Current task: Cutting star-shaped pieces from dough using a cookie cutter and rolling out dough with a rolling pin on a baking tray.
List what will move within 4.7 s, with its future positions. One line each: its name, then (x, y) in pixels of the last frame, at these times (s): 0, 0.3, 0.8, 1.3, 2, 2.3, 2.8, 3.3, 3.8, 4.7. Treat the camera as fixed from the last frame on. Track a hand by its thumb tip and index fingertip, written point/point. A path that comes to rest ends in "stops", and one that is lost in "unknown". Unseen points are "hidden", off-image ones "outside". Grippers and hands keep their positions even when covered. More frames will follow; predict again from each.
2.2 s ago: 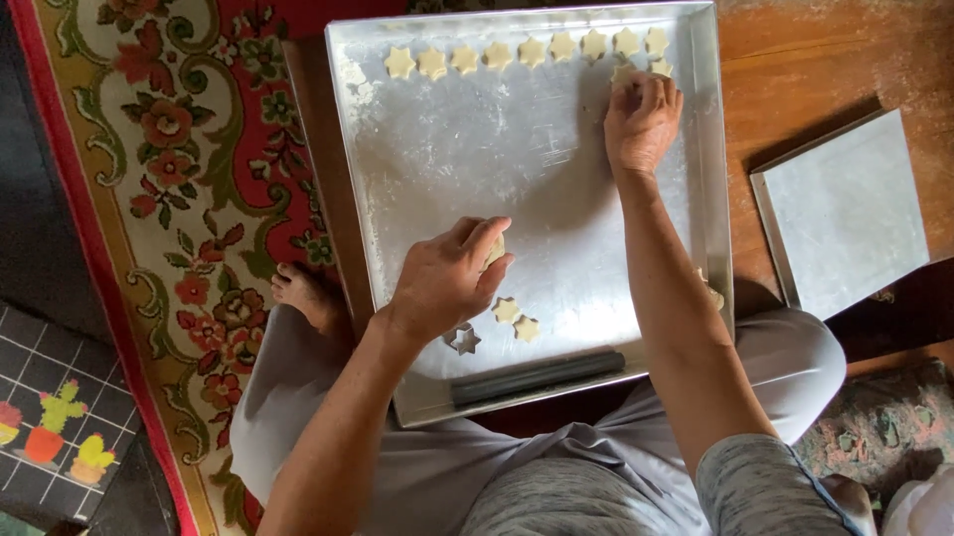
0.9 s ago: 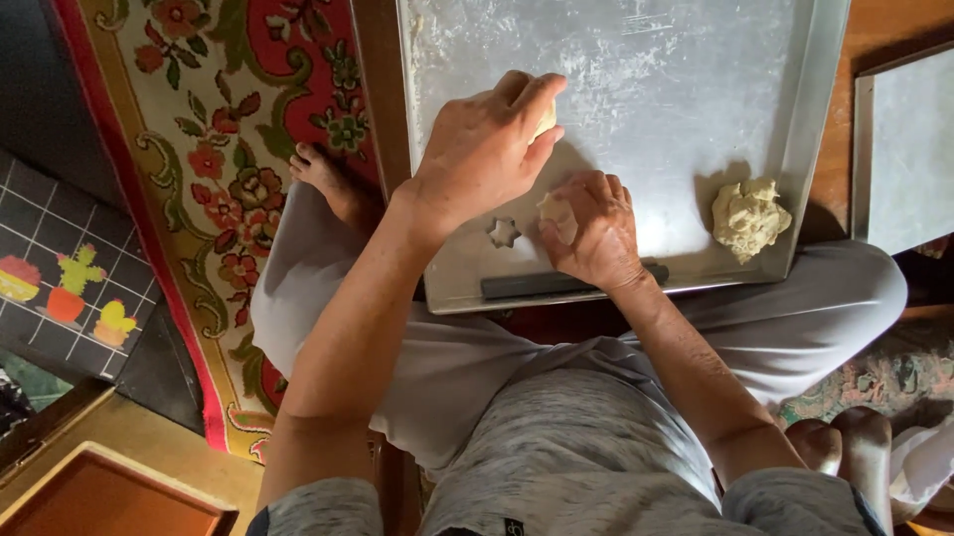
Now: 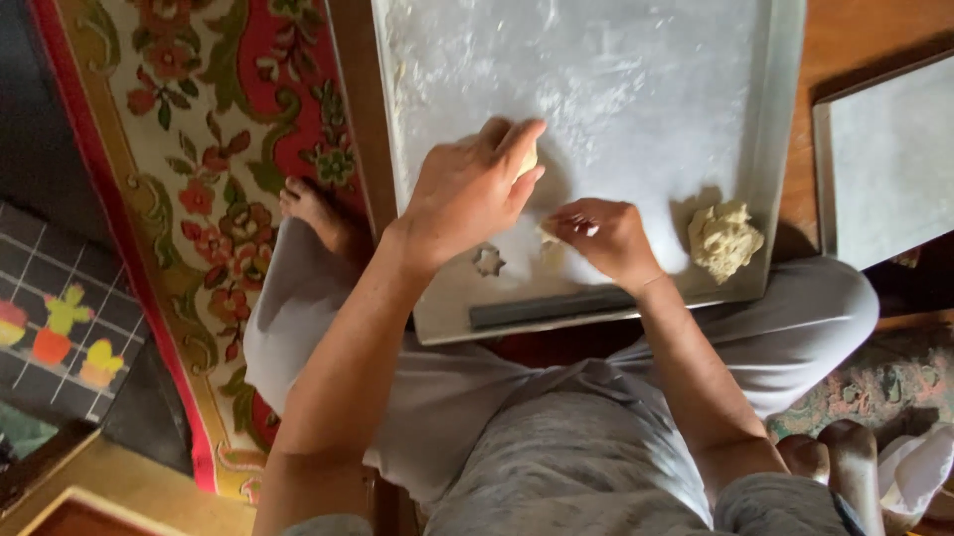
star-shaped dough piece: (549, 231) (641, 45) outside hidden hidden hidden hidden outside stops
star-shaped dough piece: (552, 255) (552, 255) (552, 255) (552, 255) (552, 261) (551, 260) (562, 270) (580, 254) outside outside
left hand: (530, 172)/(543, 128) (532, 170)/(536, 131) (533, 169)/(538, 131) (533, 169)/(538, 133) (527, 176)/(529, 147) (527, 176)/(529, 147) (527, 185)/(533, 147) (527, 183)/(535, 153) (528, 177)/(535, 138) (520, 185)/(525, 155)
right hand: (558, 226)/(554, 216) (642, 45)/(637, 52) outside (601, 161)/(602, 164) (551, 273)/(552, 246) (560, 280)/(556, 252) (557, 282)/(552, 257) (577, 259)/(570, 252) (620, 5)/outside (659, 63)/(656, 56)

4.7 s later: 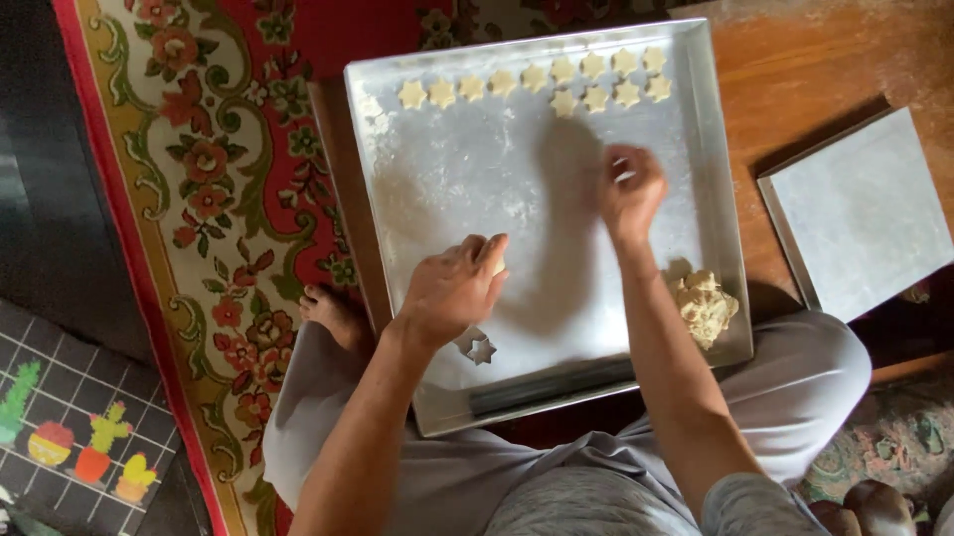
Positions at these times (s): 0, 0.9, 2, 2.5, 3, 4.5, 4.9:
small dough ball: (498, 265) hidden (496, 242) (554, 299) hidden hidden hidden
left hand: (500, 274)/(503, 248) (500, 273)/(501, 253) (503, 252)/(506, 226) (530, 271)/(570, 266) (600, 389)/(603, 346) (646, 395)/(657, 359) (636, 336)/(604, 351)
right hand: (610, 158)/(606, 153) (549, 212)/(559, 183) (548, 186)/(549, 156) (595, 353)/(598, 290) (646, 283)/(624, 335) (678, 294)/(640, 323) (678, 346)/(584, 355)

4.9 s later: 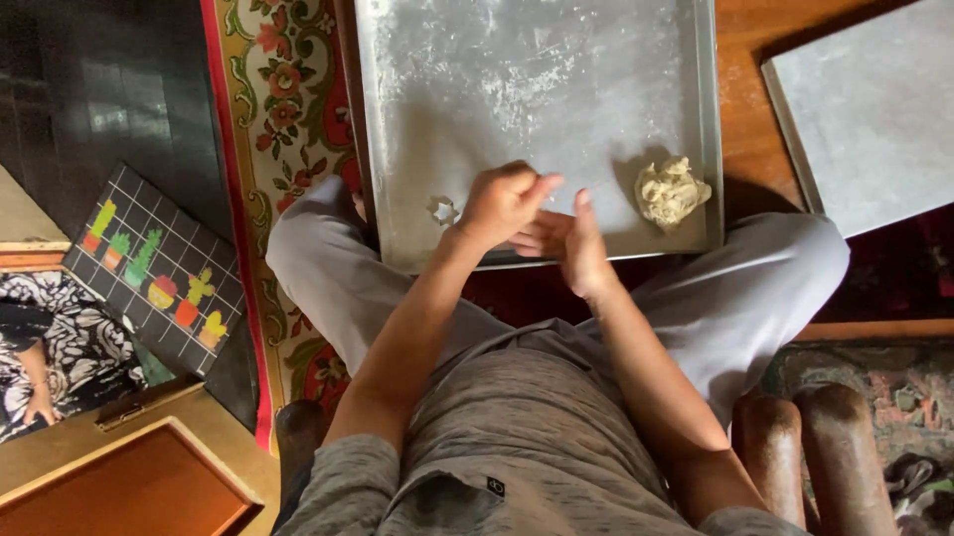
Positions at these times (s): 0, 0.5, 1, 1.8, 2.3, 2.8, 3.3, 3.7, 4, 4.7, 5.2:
left hand: (556, 183)/(532, 203) (506, 175)/(547, 182) (524, 261)/(550, 218) (452, 152)/(474, 216) (508, 228)/(547, 199) (562, 265)/(555, 209) (471, 166)/(497, 221) (550, 261)/(559, 200) (565, 278)/(563, 227) (460, 165)/(499, 197) (523, 210)/(533, 172)
right hand: (594, 194)/(518, 211) (512, 225)/(527, 171) (585, 136)/(561, 199) (563, 230)/(514, 228) (534, 192)/(520, 200) (588, 171)/(528, 174) (533, 228)/(509, 235) (580, 173)/(549, 187) (608, 158)/(588, 209) (554, 224)/(544, 179) (516, 260)/(524, 161)

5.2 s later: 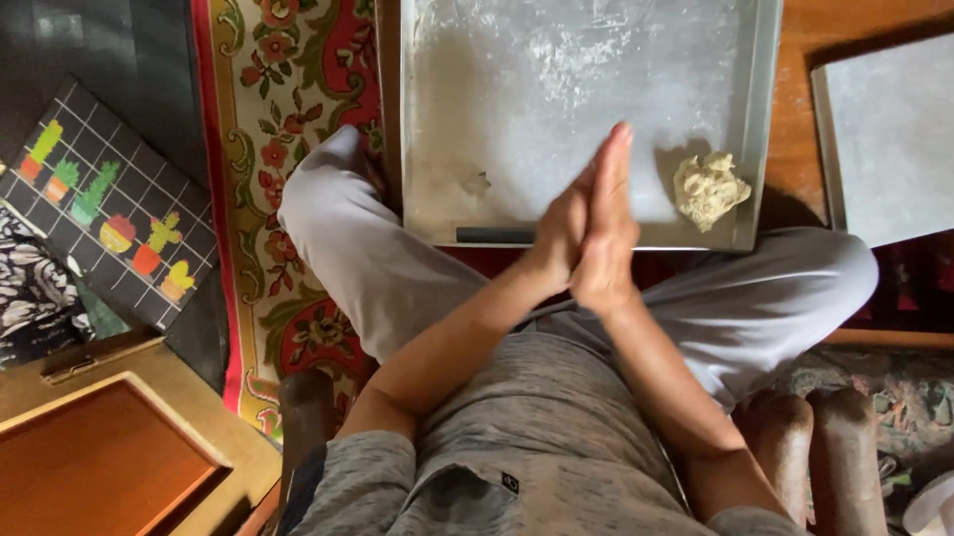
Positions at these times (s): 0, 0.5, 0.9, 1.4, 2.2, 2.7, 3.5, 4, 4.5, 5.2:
small dough ball: hidden hidden hidden hidden hidden (632, 196) (497, 138) (408, 100) (409, 114) hidden
left hand: (585, 191)/(595, 151) (614, 165)/(624, 129) (662, 205)/(665, 150) (683, 195)/(700, 134) (660, 190)/(683, 172) (624, 211)/(637, 172) (629, 236)/(614, 221) (387, 54)/(419, 97) (400, 75)/(404, 77) (519, 149)/(574, 153)
right hand: (602, 247)/(611, 139) (669, 226)/(654, 149) (711, 241)/(719, 148) (740, 271)/(727, 168) (695, 247)/(736, 145) (658, 190)/(627, 169) (679, 198)/(591, 200) (518, 228)/(532, 171) (510, 201)/(532, 154) (541, 225)/(557, 163)

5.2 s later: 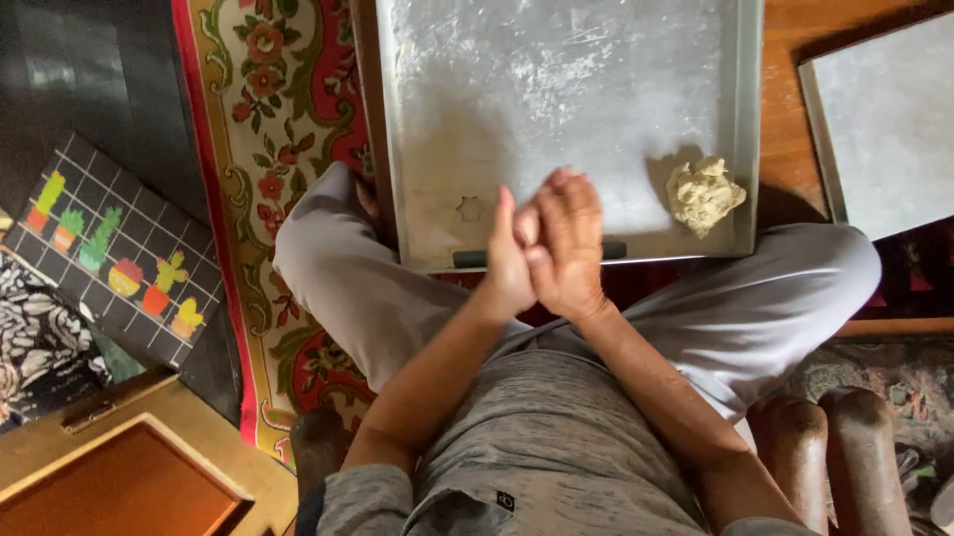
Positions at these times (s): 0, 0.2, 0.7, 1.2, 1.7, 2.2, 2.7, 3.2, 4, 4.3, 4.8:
gray rolling pin: (477, 259) (477, 259) (477, 259) (477, 259) (477, 259) (540, 255) (533, 223) (568, 184) (573, 192) (573, 204) (576, 177)
left hand: (504, 178)/(558, 178) (566, 239)/(607, 213) (604, 256)/(607, 215) (512, 151)/(523, 199) (605, 274)/(624, 239) (508, 262)/(503, 255) (487, 235)/(490, 228) (533, 198)/(537, 179) (548, 205)/(545, 163) (546, 214)/(542, 171) (555, 164)/(546, 120)
right hand: (531, 254)/(543, 190) (597, 197)/(583, 195) (618, 187)/(550, 193) (579, 226)/(553, 225) (650, 161)/(624, 209) (567, 202)/(567, 177) (643, 173)/(634, 162) (605, 146)/(608, 124) (591, 165)/(610, 121) (591, 176)/(608, 132) (593, 138)/(615, 91)

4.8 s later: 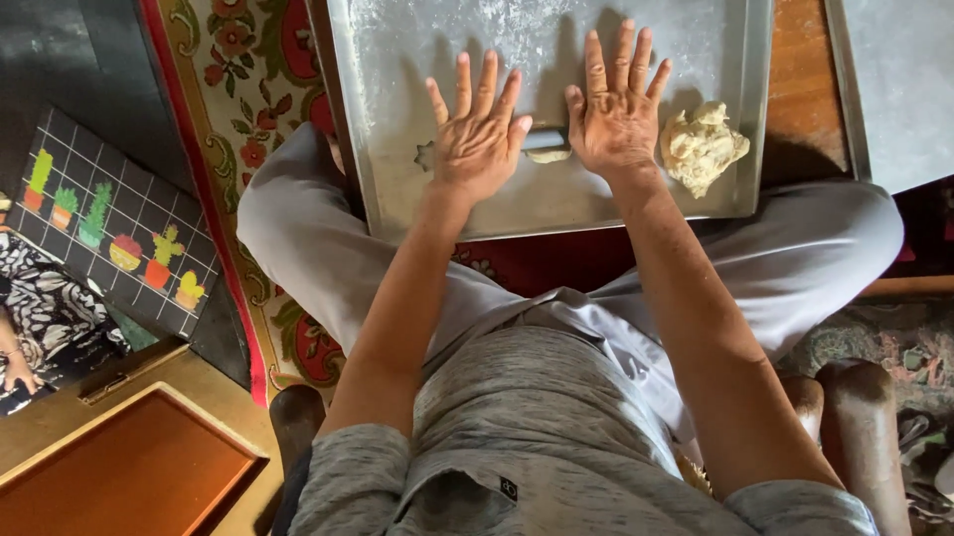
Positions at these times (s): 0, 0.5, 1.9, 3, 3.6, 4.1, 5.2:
gray rolling pin: (543, 138) (544, 110) (538, 185) (547, 74) (535, 103) (534, 75) (545, 146)
left hand: (528, 122)/(518, 70) (522, 78)/(513, 25) (525, 186)/(511, 136) (529, 63)/(513, 15) (505, 150)/(524, 110) (482, 131)/(489, 85) (495, 164)/(517, 140)
right hand: (571, 89)/(595, 31) (571, 46)/outside (565, 160)/(583, 106) (565, 43)/outside (594, 119)/(589, 96) (563, 167)/(548, 125) (612, 137)/(608, 134)

